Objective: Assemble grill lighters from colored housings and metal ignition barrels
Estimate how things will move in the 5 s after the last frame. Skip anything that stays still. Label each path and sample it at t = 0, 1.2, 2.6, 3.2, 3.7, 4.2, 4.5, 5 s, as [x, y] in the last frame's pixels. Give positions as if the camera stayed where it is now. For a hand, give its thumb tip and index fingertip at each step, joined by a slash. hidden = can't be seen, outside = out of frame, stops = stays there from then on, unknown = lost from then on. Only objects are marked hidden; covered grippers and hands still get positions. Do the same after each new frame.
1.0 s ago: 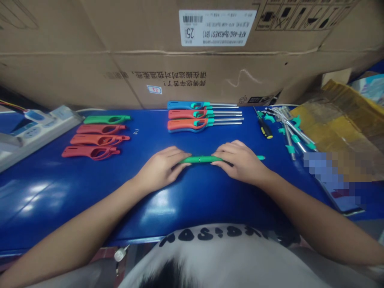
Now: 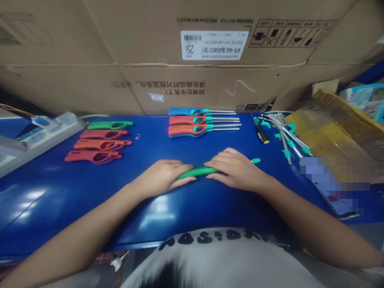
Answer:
black and yellow screwdriver: [261, 133] [261, 133] [261, 133] [261, 133] [270, 118] [131, 133] [128, 135] [133, 130]
left hand: [194, 180]/[192, 173] [188, 172]/[190, 167] [195, 174]/[199, 161] [186, 169]/[192, 159] [187, 174]/[191, 163] [190, 179]/[193, 167] stops
right hand: [209, 175]/[207, 167] [219, 164]/[214, 162] [216, 170]/[210, 164] [237, 142]/[236, 137] [265, 123]/[263, 118] [163, 130]/[154, 129] [149, 133]/[140, 133] [153, 128]/[144, 129]

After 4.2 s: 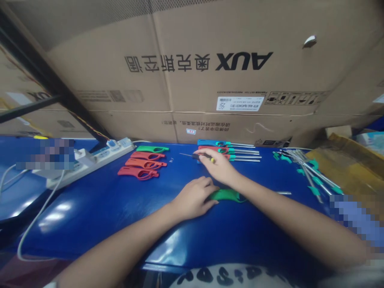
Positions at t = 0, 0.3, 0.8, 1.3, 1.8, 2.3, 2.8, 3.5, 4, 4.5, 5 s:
green grill lighter with metal barrel: [235, 196] [233, 195] [233, 195] [235, 194] [249, 195] [250, 192] stops
black and yellow screwdriver: [200, 157] [189, 157] [191, 154] [192, 153] [246, 155] [248, 167] [245, 171] stops
small silver screw: hidden hidden hidden hidden [217, 161] [223, 180] [224, 187] stops
left hand: [218, 202]/[221, 191] [218, 202]/[220, 191] [218, 201]/[221, 191] [219, 201]/[220, 190] [227, 209]/[233, 193] [224, 191]/[224, 182] [224, 191]/[226, 189] [225, 192]/[228, 193] stops
right hand: [200, 156]/[193, 154] [187, 157]/[180, 157] [190, 154]/[183, 154] [191, 152]/[186, 152] [255, 144]/[250, 150] [252, 154]/[251, 161] [244, 162]/[245, 166] stops

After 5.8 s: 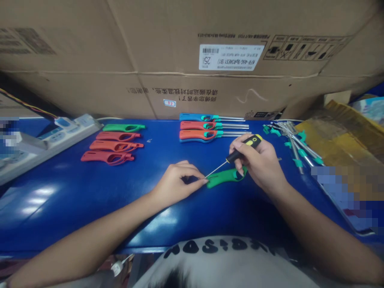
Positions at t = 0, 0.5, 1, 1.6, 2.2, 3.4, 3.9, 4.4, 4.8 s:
black and yellow screwdriver: [237, 154] [238, 163] [236, 164] [232, 162] [225, 162] [222, 163] [224, 162] [230, 161] [225, 165]
left hand: [208, 181]/[207, 182] [211, 188]/[212, 189] [212, 188]/[212, 188] [214, 194]/[214, 180] [210, 189]/[214, 174] [212, 189]/[212, 183] [212, 190]/[213, 181] [212, 190]/[216, 179] [215, 188]/[220, 178]
right hand: [233, 142]/[237, 147] [220, 167]/[236, 142] [223, 172]/[229, 140] [221, 173]/[236, 140] [217, 171]/[227, 144] [218, 175]/[220, 145] [217, 173]/[219, 150] [237, 154]/[214, 140] [230, 160]/[208, 146]

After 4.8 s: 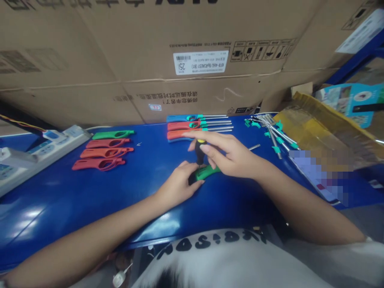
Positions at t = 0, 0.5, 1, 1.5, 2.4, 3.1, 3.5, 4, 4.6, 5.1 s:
green grill lighter with metal barrel: [215, 168] [214, 167] [213, 169] [215, 166] [213, 167] [212, 168] [212, 168] [213, 168] [213, 167] [207, 171]
black and yellow screwdriver: [200, 154] [208, 160] [201, 154] [206, 156] [203, 152] [203, 153] [203, 153] [210, 155] [201, 155] [204, 160]
right hand: [202, 149]/[184, 139] [198, 162]/[190, 147] [208, 154]/[187, 141] [200, 161]/[195, 150] [208, 152]/[189, 138] [206, 156]/[191, 141] [209, 154]/[190, 145] [202, 161]/[199, 151] [206, 156]/[191, 147] [203, 166]/[194, 151]

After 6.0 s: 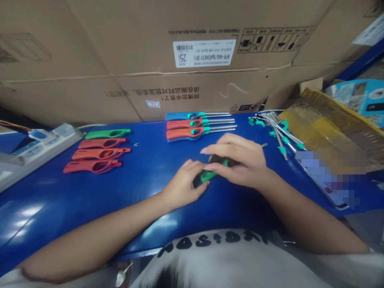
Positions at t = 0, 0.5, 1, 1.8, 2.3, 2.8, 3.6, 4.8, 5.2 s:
right hand: [209, 167]/[203, 155] [216, 163]/[197, 146] [213, 162]/[201, 154] [207, 168]/[201, 157] [208, 170]/[197, 155] [217, 160]/[196, 149] [215, 165]/[194, 158] [214, 165]/[193, 154] [214, 164]/[195, 157]

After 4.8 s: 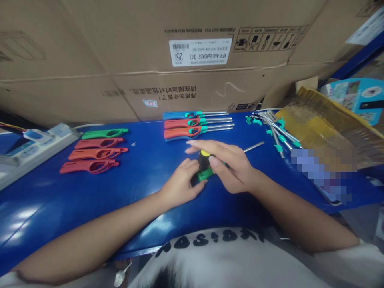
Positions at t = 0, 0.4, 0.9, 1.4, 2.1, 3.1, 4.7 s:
green grill lighter with metal barrel: [211, 171] [213, 170] [215, 167] [217, 161] [195, 142] stops
black and yellow screwdriver: [203, 161] [205, 162] [205, 166] [246, 128] [253, 128] [248, 132] hidden
left hand: [205, 180]/[211, 170] [206, 180]/[211, 170] [205, 180]/[210, 172] [196, 176]/[204, 161] [175, 152]/[178, 145] [174, 150]/[176, 145] unknown
right hand: [210, 163]/[190, 152] [210, 162]/[191, 155] [203, 169]/[189, 160] [234, 136]/[234, 122] [249, 128]/[241, 124] [249, 136]/[242, 129] [240, 129]/[235, 126]

